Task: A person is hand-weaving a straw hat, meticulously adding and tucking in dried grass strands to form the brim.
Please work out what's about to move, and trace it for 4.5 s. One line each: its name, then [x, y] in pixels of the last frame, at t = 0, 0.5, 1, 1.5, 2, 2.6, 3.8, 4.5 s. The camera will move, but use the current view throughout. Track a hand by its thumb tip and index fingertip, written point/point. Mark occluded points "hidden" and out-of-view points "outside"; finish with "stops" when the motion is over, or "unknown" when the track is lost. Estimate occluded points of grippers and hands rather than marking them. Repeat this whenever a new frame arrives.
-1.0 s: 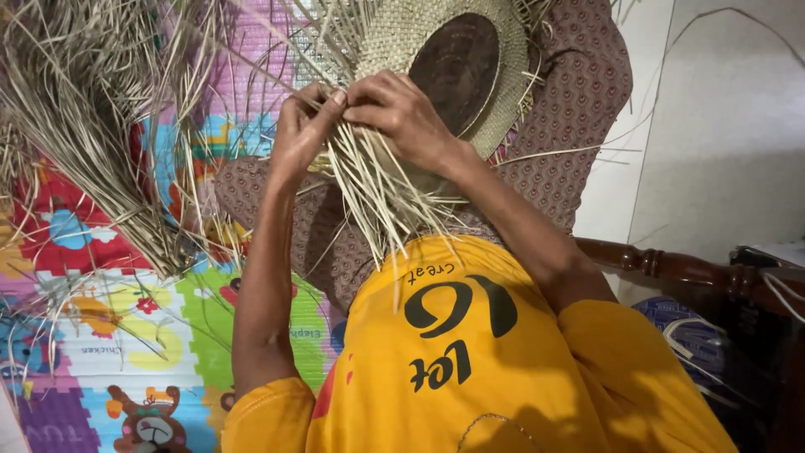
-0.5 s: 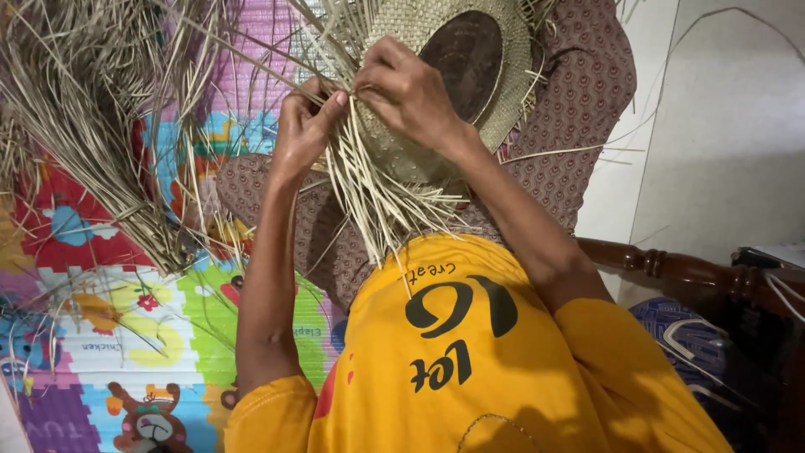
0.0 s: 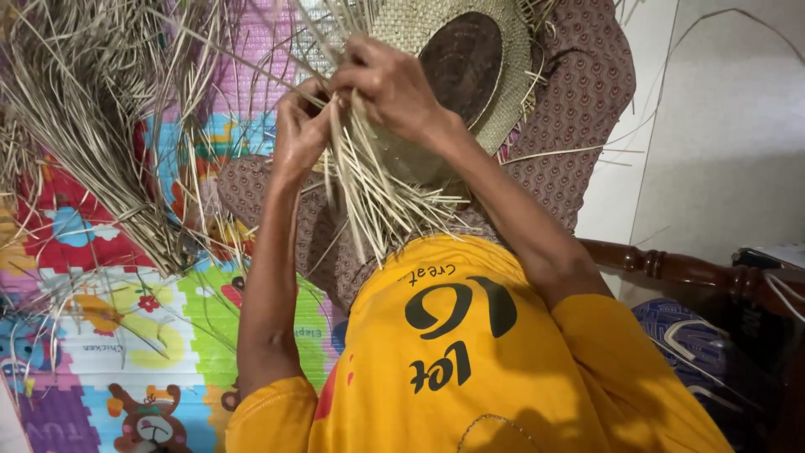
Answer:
left hand: [347, 97]/[345, 100] [345, 91]/[327, 89] [348, 95]/[349, 100] [354, 93]/[345, 85] [345, 87]/[335, 80] [340, 98]/[333, 80] [347, 105]/[340, 92] [351, 95]/[341, 96]
right hand: [341, 77]/[340, 80] [353, 93]/[356, 93] [343, 81]/[350, 87] [353, 75]/[349, 69] [362, 102]/[365, 105] [346, 137]/[353, 134] [344, 69]/[349, 76] [355, 35]/[343, 37]

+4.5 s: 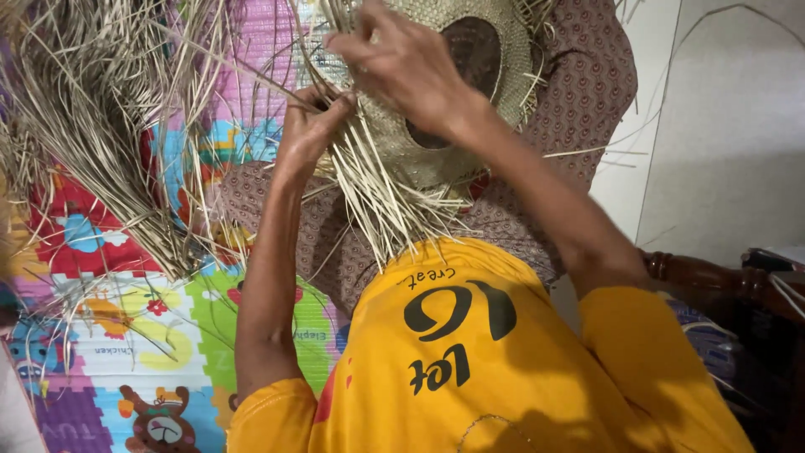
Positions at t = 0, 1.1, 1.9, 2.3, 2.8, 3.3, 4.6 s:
left hand: [352, 100]/[342, 102] [349, 100]/[342, 103] [352, 107]/[353, 96] [348, 95]/[339, 88] [341, 111]/[341, 93] [357, 107]/[352, 106] [334, 108]/[319, 104]
right hand: [353, 42]/[341, 44] [400, 39]/[412, 45] [325, 44]/[332, 45] [363, 83]/[359, 82] [356, 93]/[356, 95] [389, 144]/[385, 141] [355, 170]/[356, 162]

